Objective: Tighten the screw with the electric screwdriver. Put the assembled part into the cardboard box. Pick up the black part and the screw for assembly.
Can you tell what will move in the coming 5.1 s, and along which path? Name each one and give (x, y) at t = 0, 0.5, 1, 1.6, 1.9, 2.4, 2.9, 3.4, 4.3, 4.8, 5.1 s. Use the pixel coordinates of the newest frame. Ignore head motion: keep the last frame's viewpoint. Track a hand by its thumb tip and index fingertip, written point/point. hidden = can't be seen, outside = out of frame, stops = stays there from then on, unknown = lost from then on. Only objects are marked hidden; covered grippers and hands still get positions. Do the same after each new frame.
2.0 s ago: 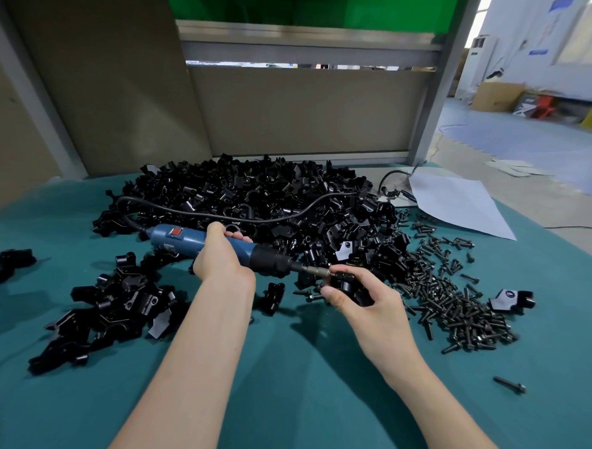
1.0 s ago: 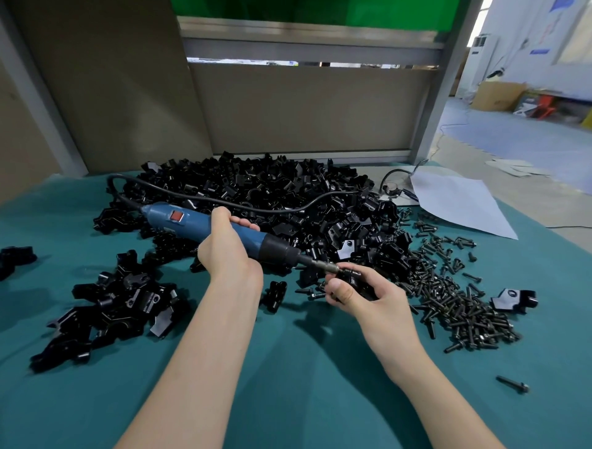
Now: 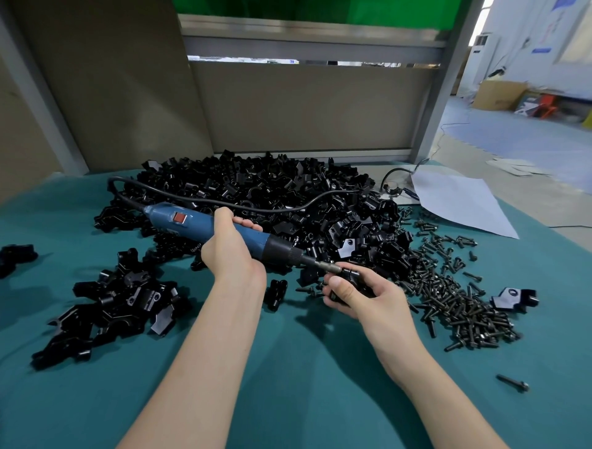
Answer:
blue electric screwdriver: (237, 238) (239, 247) (240, 245) (225, 266) (229, 271) stops
black clamp assembly with screws: (357, 284) (356, 283) (352, 286) (375, 309) (503, 374) outside hidden hidden hidden hidden hidden
black metal clamp body: hidden hidden hidden hidden hidden hidden hidden hidden (355, 260) (350, 274) (343, 272)
left hand: (237, 215)/(236, 223) (239, 224)/(238, 232) (235, 219)/(232, 226) (229, 251)/(200, 241) (514, 373)/(505, 349) outside (331, 345)/(330, 316) (299, 294)/(294, 276) (223, 284)/(216, 270) (223, 303)/(219, 290) (252, 242)/(248, 238)
right hand: (334, 278)/(330, 266) (329, 284)/(331, 264) (322, 288)/(329, 267) (378, 295)/(365, 288) (509, 336)/(487, 340) outside (415, 338)/(408, 307) (313, 264)/(323, 243) (342, 248)/(337, 246) (355, 263)/(336, 259) (343, 259)/(332, 256)

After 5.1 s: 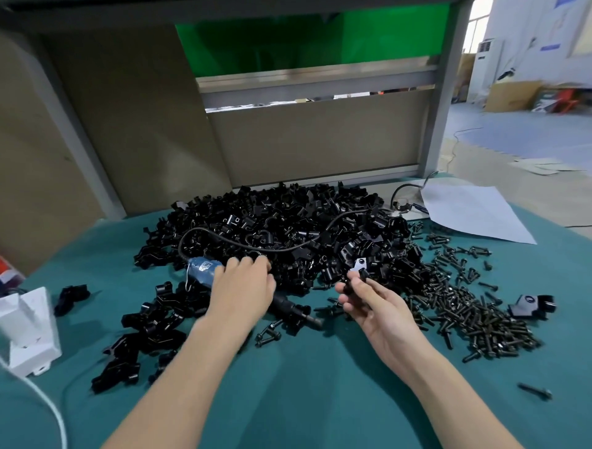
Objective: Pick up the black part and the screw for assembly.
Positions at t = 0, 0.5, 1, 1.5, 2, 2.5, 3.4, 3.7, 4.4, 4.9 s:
black metal clamp body: (355, 291) (356, 295) (366, 305) (352, 307) (343, 312) (320, 322) (325, 311) (326, 311) (324, 315) (329, 315)
black metal clamp cap: hidden hidden (276, 246) (285, 310) (297, 314) (300, 315) (315, 312) (317, 312) (314, 315) (317, 318)
left hand: (270, 269)/(267, 265) (282, 278)/(268, 257) (269, 248)/(277, 247) (286, 306)/(283, 297) (291, 305)/(297, 308) (301, 311)/(296, 308) (314, 315)/(315, 306) (315, 317)/(315, 305) (322, 325)/(320, 308) (325, 331)/(320, 310)
right hand: (354, 278)/(344, 276) (358, 278)/(341, 280) (363, 290)/(343, 293) (349, 293)/(328, 292) (339, 300)/(320, 297) (319, 318)/(310, 300) (327, 308)/(319, 287) (327, 310)/(318, 292) (327, 309)/(315, 296) (330, 312)/(317, 301)

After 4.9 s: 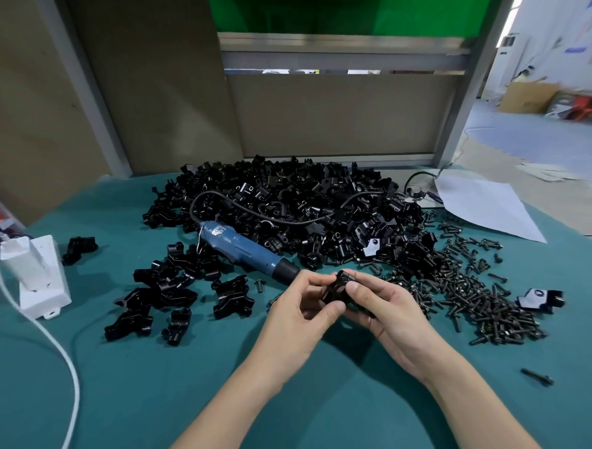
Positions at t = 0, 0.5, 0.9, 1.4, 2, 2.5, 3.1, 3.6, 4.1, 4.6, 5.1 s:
black metal clamp body: (346, 288) (343, 282) (352, 284) (408, 268) (393, 271) (349, 296) (348, 301) stops
black metal clamp cap: (335, 289) (334, 284) (344, 285) (396, 265) (382, 270) (337, 296) (332, 301) stops
dark metal screw: hidden hidden hidden hidden (216, 241) (325, 286) (324, 285) (324, 290) stops
left hand: (342, 302)/(340, 281) (346, 295)/(340, 274) (347, 294)/(352, 273) (276, 288)/(279, 283) (223, 238)/(229, 236) (322, 290)/(323, 282) (320, 287)/(321, 282) (322, 293)/(326, 292) (315, 284)/(321, 307) (318, 289)/(320, 293) (320, 300)/(319, 297)
right hand: (349, 284)/(334, 273) (351, 268)/(332, 258) (354, 268)/(339, 263) (416, 250)/(393, 248) (399, 255)/(378, 254) (345, 282)/(333, 276) (338, 294)/(327, 283) (330, 298)/(324, 286) (328, 303)/(322, 288) stops

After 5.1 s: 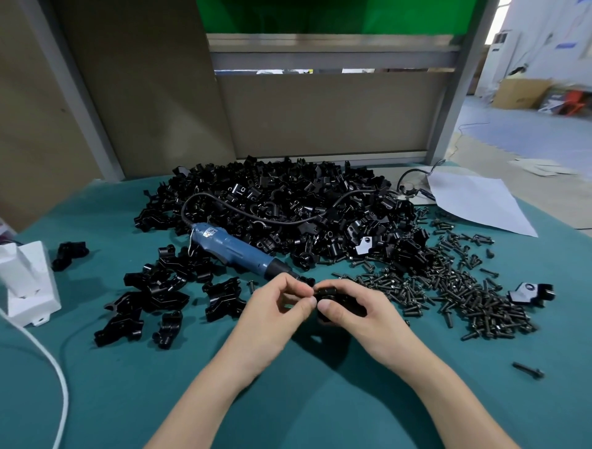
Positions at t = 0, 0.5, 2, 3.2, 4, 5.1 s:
black metal clamp body: (341, 303) (340, 306) (444, 264) (436, 264) (353, 284) (353, 289)
black metal clamp cap: (323, 300) (321, 302) (433, 254) (424, 255) (343, 284) (342, 289)
dark metal screw: (314, 293) (312, 293) hidden hidden (340, 264) (338, 271)
dark metal screw: hidden hidden (339, 273) (366, 312) (326, 287) (332, 296)
left hand: (312, 300)/(310, 296) (308, 295)/(313, 301) (333, 276)/(342, 271) (370, 308)/(371, 305) (329, 290)/(330, 275) (333, 298)/(339, 296)
right hand: (320, 302)/(313, 290) (316, 303)/(310, 290) (447, 244)/(439, 242) (439, 244)/(425, 241) (353, 268)/(338, 265) (343, 277)/(333, 272)

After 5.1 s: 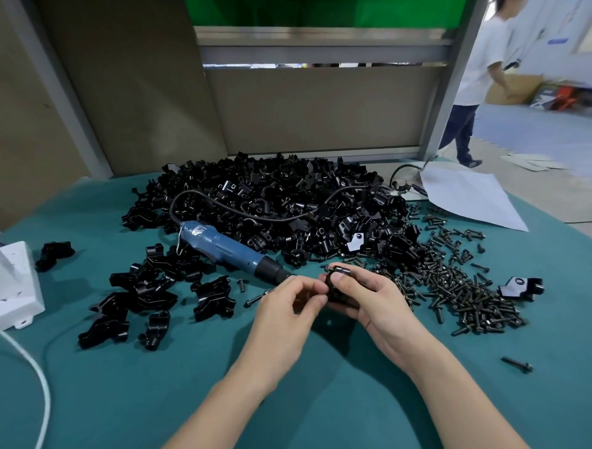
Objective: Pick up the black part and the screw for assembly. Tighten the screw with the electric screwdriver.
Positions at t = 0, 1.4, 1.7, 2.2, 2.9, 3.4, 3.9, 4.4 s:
blue electric screwdriver: (240, 256) (240, 256) (240, 256) (243, 256) (236, 236) (259, 214) (256, 223) (261, 226)
black metal clamp body: (343, 286) (341, 287) (340, 288) (346, 282) (363, 271) (359, 269) (357, 267) (363, 266)
black metal clamp cap: (332, 286) (330, 286) (329, 287) (335, 282) (354, 269) (350, 268) (346, 268) (353, 268)
dark metal screw: (328, 268) (326, 269) (325, 272) (329, 266) (355, 250) (349, 250) (346, 250) (352, 250)
dark metal screw: (322, 293) (323, 296) (321, 295) (319, 280) (336, 265) (344, 262) (340, 268) (346, 271)
left hand: (324, 296)/(329, 293) (330, 299)/(327, 293) (325, 294)/(324, 304) (267, 259)/(254, 243) (252, 219)/(246, 220) (265, 184)/(262, 194) (263, 197)/(258, 205) (269, 202)/(265, 210)
right hand: (333, 274)/(323, 269) (333, 275)/(323, 268) (327, 277)/(321, 270) (340, 268)/(329, 261) (361, 255)/(352, 249) (354, 254)/(345, 250) (351, 256)/(344, 250) (353, 256)/(349, 248)

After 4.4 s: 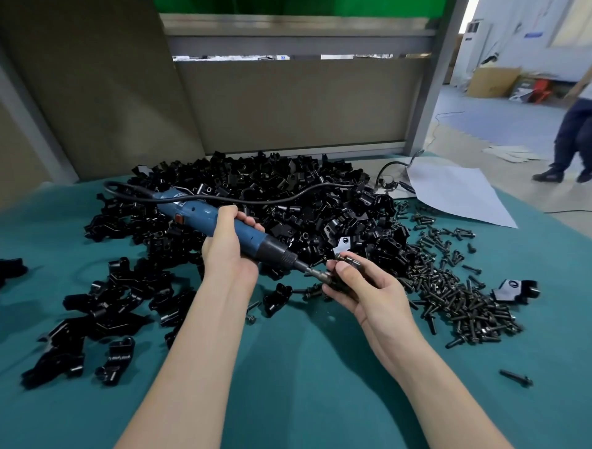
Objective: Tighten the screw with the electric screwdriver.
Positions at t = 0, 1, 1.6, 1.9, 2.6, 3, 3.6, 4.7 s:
blue electric screwdriver: (239, 233) (243, 232) (248, 241) (242, 250) (228, 245) (232, 244) (234, 246) (240, 247)
black metal clamp cap: (339, 278) (342, 277) (346, 262) (336, 266) (328, 272) stops
dark metal screw: (338, 258) (339, 259) (339, 252) (325, 257) (319, 265) (324, 267) stops
left hand: (245, 207)/(241, 217) (254, 211)/(247, 219) (255, 221)/(248, 226) (243, 229)/(241, 234) (227, 222)/(224, 227) (232, 223)/(229, 227) (233, 224)/(231, 228) (242, 227)/(235, 228)
right hand: (339, 265)/(335, 256) (346, 265)/(338, 258) (339, 263)/(341, 244) (320, 272)/(324, 252) (318, 280)/(318, 260) (322, 281)/(323, 260) (318, 279)/(323, 260) (321, 287)/(323, 259)

